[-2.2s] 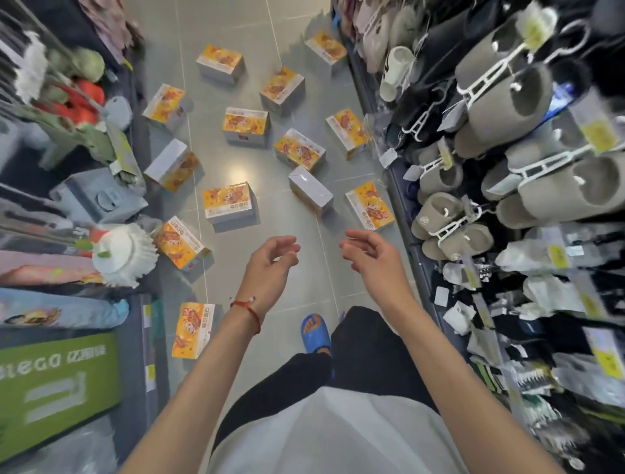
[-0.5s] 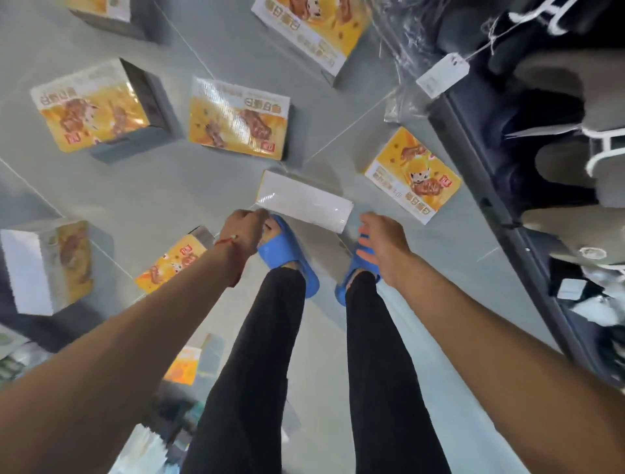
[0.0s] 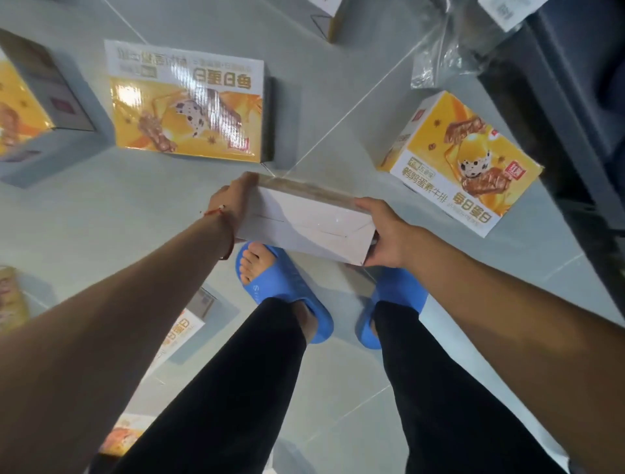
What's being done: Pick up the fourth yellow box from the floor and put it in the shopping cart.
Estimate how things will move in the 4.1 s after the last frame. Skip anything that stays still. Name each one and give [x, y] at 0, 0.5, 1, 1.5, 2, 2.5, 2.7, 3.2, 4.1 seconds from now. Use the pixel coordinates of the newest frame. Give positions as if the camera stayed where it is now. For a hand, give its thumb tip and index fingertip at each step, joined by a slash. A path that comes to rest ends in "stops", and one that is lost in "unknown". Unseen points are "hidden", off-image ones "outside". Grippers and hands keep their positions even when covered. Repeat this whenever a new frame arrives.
yellow and white snack box: [306, 221] [313, 270] hidden hidden hidden hidden hidden hidden hidden
left hand: [255, 168]/[251, 191] [228, 247]/[240, 252] unknown
right hand: [351, 205]/[348, 224] [389, 256]/[374, 261] unknown

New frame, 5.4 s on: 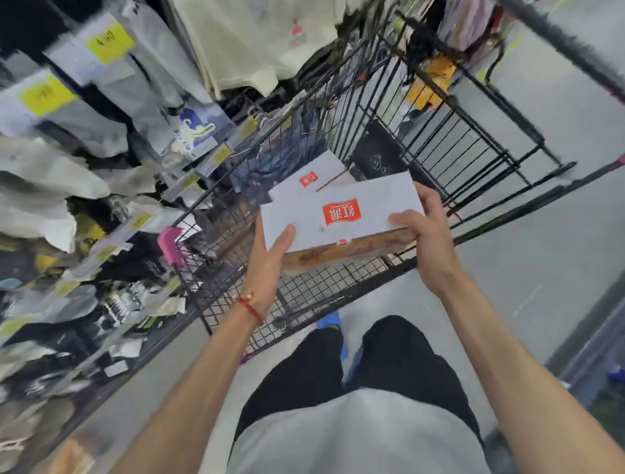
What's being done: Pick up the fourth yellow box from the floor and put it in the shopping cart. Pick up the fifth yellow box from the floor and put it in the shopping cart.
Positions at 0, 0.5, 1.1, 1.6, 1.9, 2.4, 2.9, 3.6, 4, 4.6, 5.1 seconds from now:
yellow and white snack box: [342, 222] [355, 249] [362, 254] [364, 249] [361, 256] [359, 257] [363, 261] [363, 261] [363, 261] hidden hidden
left hand: [296, 225]/[276, 209] [326, 264]/[314, 257] [329, 265]/[320, 262] [330, 260]/[333, 265] [333, 275]/[333, 263] [326, 269]/[320, 258] [307, 280]/[307, 268] [258, 455]/[241, 439] outside outside outside
right hand: [393, 217]/[402, 191] [377, 230]/[387, 212] [377, 236]/[381, 215] [379, 234]/[385, 218] [375, 244]/[385, 218] [380, 245]/[380, 233] [354, 253]/[349, 247] [280, 377]/[266, 377] outside outside outside

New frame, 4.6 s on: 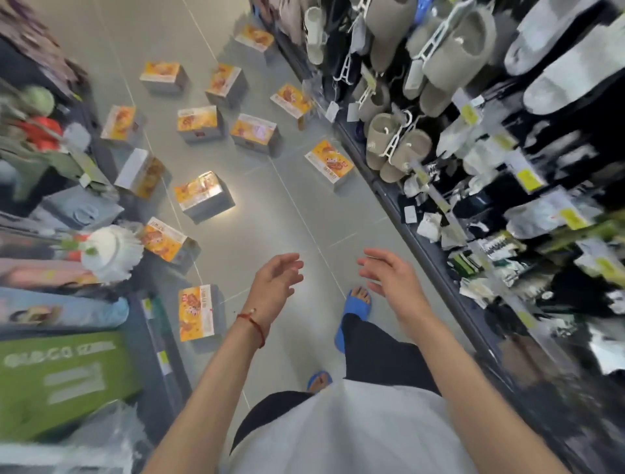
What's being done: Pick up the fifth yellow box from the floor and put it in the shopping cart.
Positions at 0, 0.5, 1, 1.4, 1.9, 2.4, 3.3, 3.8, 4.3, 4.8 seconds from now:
yellow and white snack box: [329, 162] [329, 162] [329, 162] [329, 162] [329, 162] [332, 163] [308, 154] [295, 114] [289, 65] [298, 31]
left hand: [293, 272]/[301, 257] [302, 153]/[308, 145] [278, 88]/[284, 83] [284, 105]/[289, 99] [302, 150]/[303, 151] [319, 149]/[316, 148] [295, 125]/[287, 139] [271, 93]/[273, 101] [259, 34]/[256, 45] [275, 3]/[265, 6]
right hand: [366, 264]/[362, 253] [358, 143]/[354, 138] [319, 89]/[319, 85] [315, 101]/[314, 98] [326, 152]/[329, 151] [340, 161]/[351, 167] [324, 142]/[333, 153] [310, 97]/[322, 105] [309, 59]/[326, 48] [314, 21]/[339, 17]

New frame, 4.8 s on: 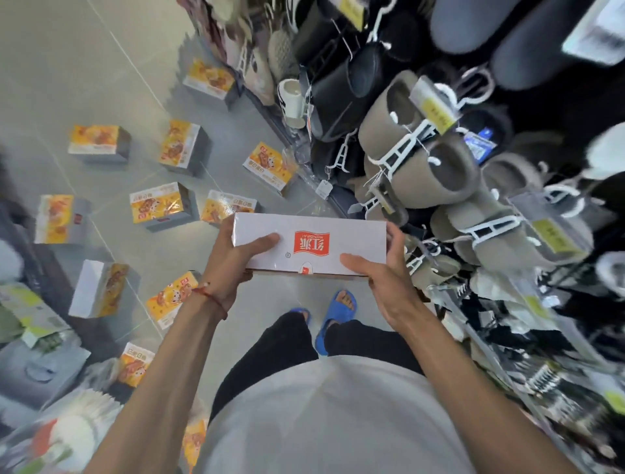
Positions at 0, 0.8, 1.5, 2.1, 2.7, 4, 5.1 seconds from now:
yellow and white snack box: [310, 245] [405, 343] outside outside outside outside outside
left hand: [277, 233]/[255, 216] [398, 342]/[399, 299] outside outside outside outside outside
right hand: [341, 262]/[369, 226] [430, 405]/[474, 399] outside outside outside outside outside

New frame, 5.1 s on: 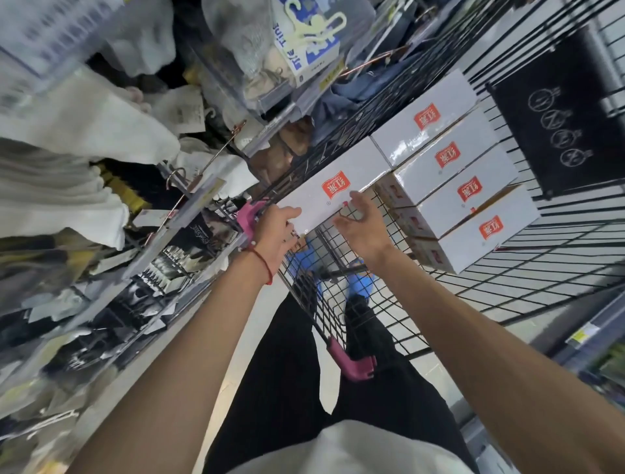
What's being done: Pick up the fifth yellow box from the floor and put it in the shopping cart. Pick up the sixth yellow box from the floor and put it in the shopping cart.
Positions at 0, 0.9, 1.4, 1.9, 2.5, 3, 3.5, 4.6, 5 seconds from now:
left hand: [305, 209]/[299, 209] [298, 462]/[287, 443] outside outside outside outside outside outside outside
right hand: [335, 222]/[350, 196] [349, 403]/[331, 401] outside outside outside outside outside outside outside

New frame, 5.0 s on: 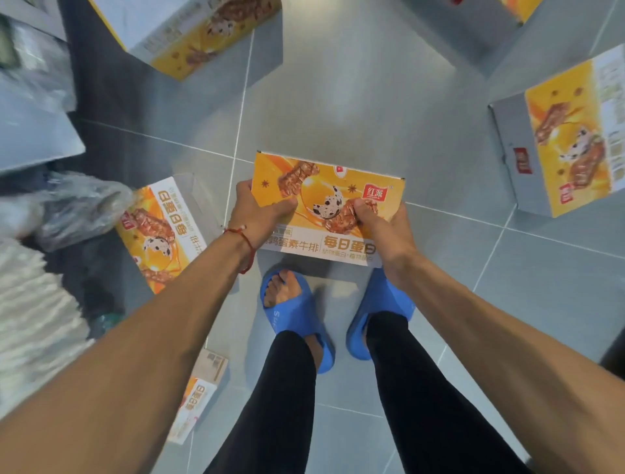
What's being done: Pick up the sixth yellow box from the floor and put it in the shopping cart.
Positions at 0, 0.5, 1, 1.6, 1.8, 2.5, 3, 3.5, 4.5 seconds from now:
yellow and white snack box: [326, 208] [371, 286] hidden hidden hidden hidden hidden hidden outside
left hand: [294, 203]/[265, 189] [258, 189]/[239, 228] unknown
right hand: [353, 204]/[371, 200] [552, 217]/[534, 247] unknown

